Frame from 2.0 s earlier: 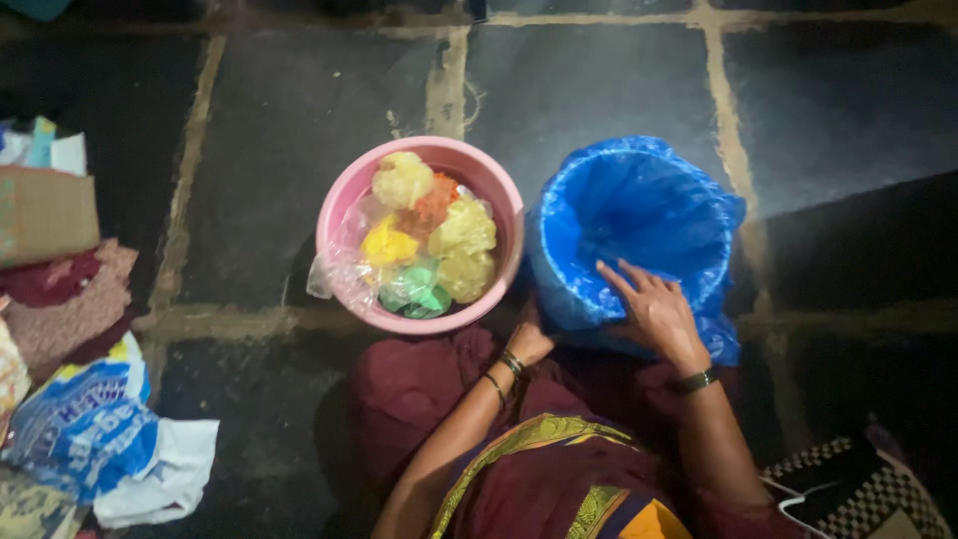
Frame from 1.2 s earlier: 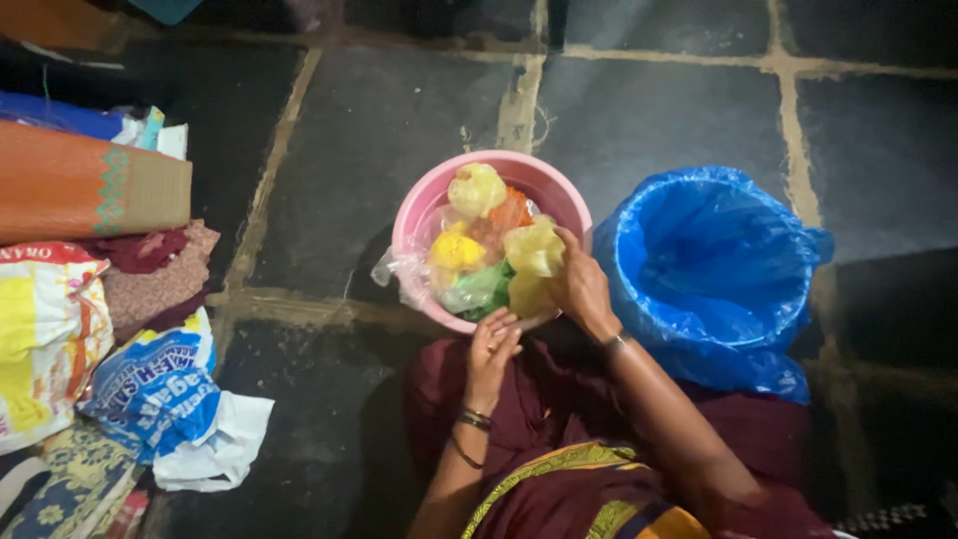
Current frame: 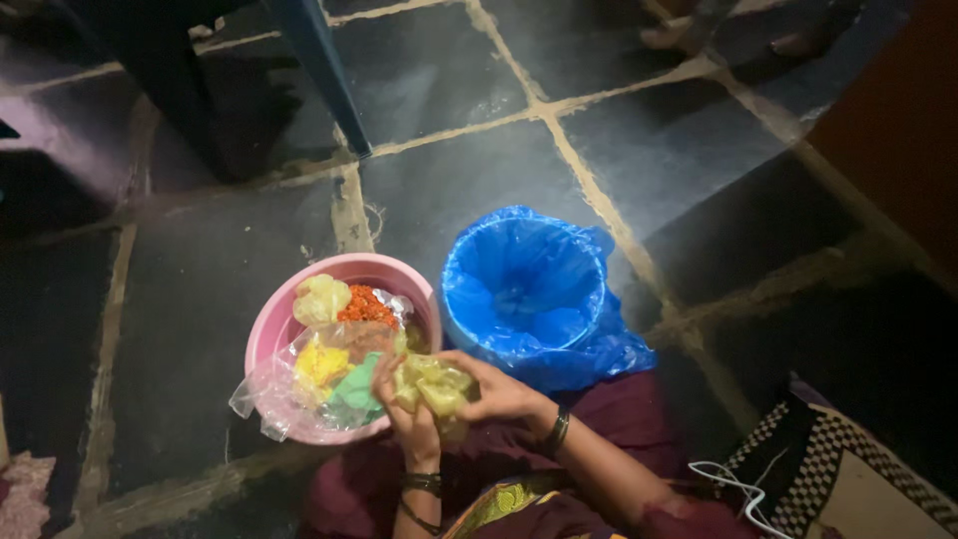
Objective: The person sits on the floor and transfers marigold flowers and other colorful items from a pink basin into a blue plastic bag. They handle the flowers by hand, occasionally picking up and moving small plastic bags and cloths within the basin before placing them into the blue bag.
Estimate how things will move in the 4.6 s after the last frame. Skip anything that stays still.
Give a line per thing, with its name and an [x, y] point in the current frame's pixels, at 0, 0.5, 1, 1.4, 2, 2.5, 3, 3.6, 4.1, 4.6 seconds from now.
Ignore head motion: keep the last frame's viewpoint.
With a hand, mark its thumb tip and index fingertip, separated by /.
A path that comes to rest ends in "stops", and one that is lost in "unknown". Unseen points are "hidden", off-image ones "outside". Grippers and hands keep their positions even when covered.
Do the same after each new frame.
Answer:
crumpled yellow-green plastic bag: [433, 389] [412, 393] [431, 409] [472, 371] [517, 321] [501, 323] stops
clear plastic bag: [299, 382] [299, 382] [299, 382] [299, 382] [307, 394] [316, 388] [346, 403] [394, 380] [390, 442] [428, 398]
left hand: [426, 389]/[396, 361] [416, 402]/[417, 383] [434, 417]/[419, 380] [472, 408]/[424, 372] [322, 405]/[264, 429] [318, 414]/[250, 427] [359, 434]/[320, 408] [393, 423]/[379, 394] [391, 425]/[410, 391] [443, 404]/[407, 368]
right hand: [460, 413]/[437, 360] [432, 431]/[412, 362] [450, 376]/[413, 382] [481, 361]/[457, 335] [510, 326]/[503, 316] [469, 292]/[466, 256] [404, 446]/[385, 332] [412, 399]/[418, 336] [416, 444]/[396, 425] [454, 420]/[439, 352]

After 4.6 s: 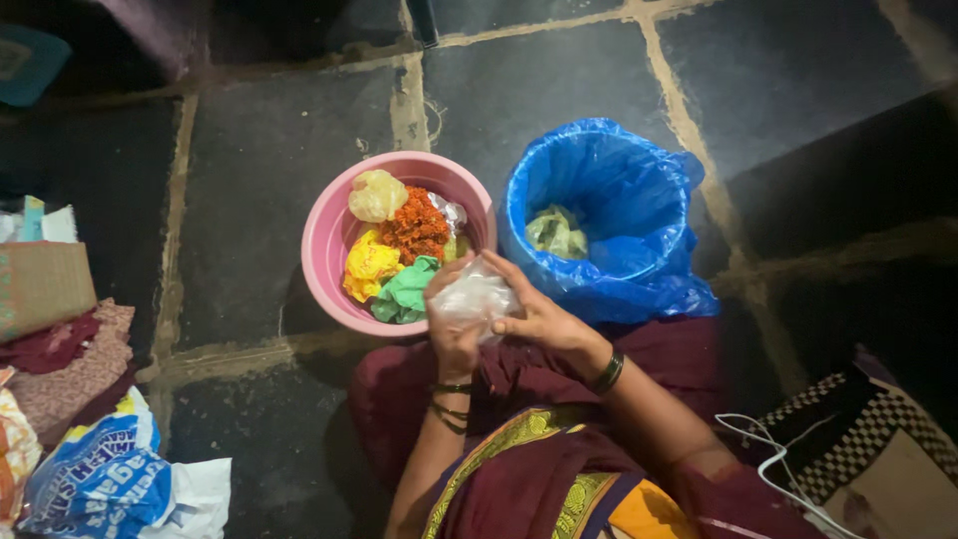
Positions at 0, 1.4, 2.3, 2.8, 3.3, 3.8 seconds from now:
clear plastic bag: [474, 302] [584, 238] hidden hidden hidden hidden
left hand: [485, 310]/[453, 268] [444, 290]/[433, 270] [379, 472]/[426, 414] outside/[521, 493] [488, 534]/[522, 478] [422, 522]/[458, 479]
right hand: [496, 328]/[487, 257] [570, 242]/[553, 223] [544, 249]/[532, 227] [546, 251]/[540, 232] stops

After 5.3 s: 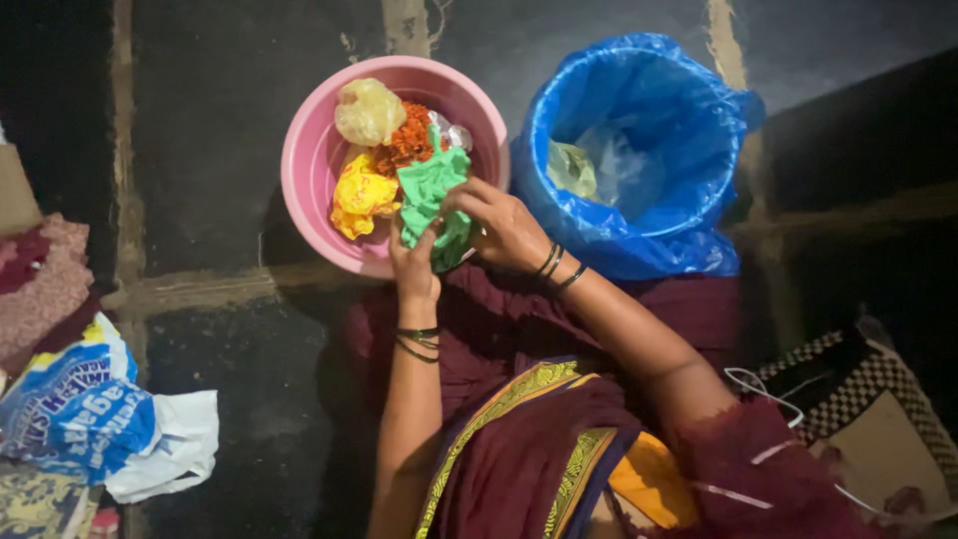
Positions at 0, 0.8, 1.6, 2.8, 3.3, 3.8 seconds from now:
crumpled green bag: [434, 202] [608, 113] [597, 114] [598, 118] [603, 113] [578, 150]
left hand: [435, 222]/[416, 202] [446, 209]/[430, 181] [400, 209]/[383, 199] [401, 212]/[386, 203] [388, 169]/[371, 162] [406, 127]/[360, 98]
right hand: [469, 233]/[447, 205] [606, 124]/[626, 60] [599, 125]/[613, 80] [599, 125]/[613, 81] [599, 118]/[621, 75] [572, 175]/[576, 122]

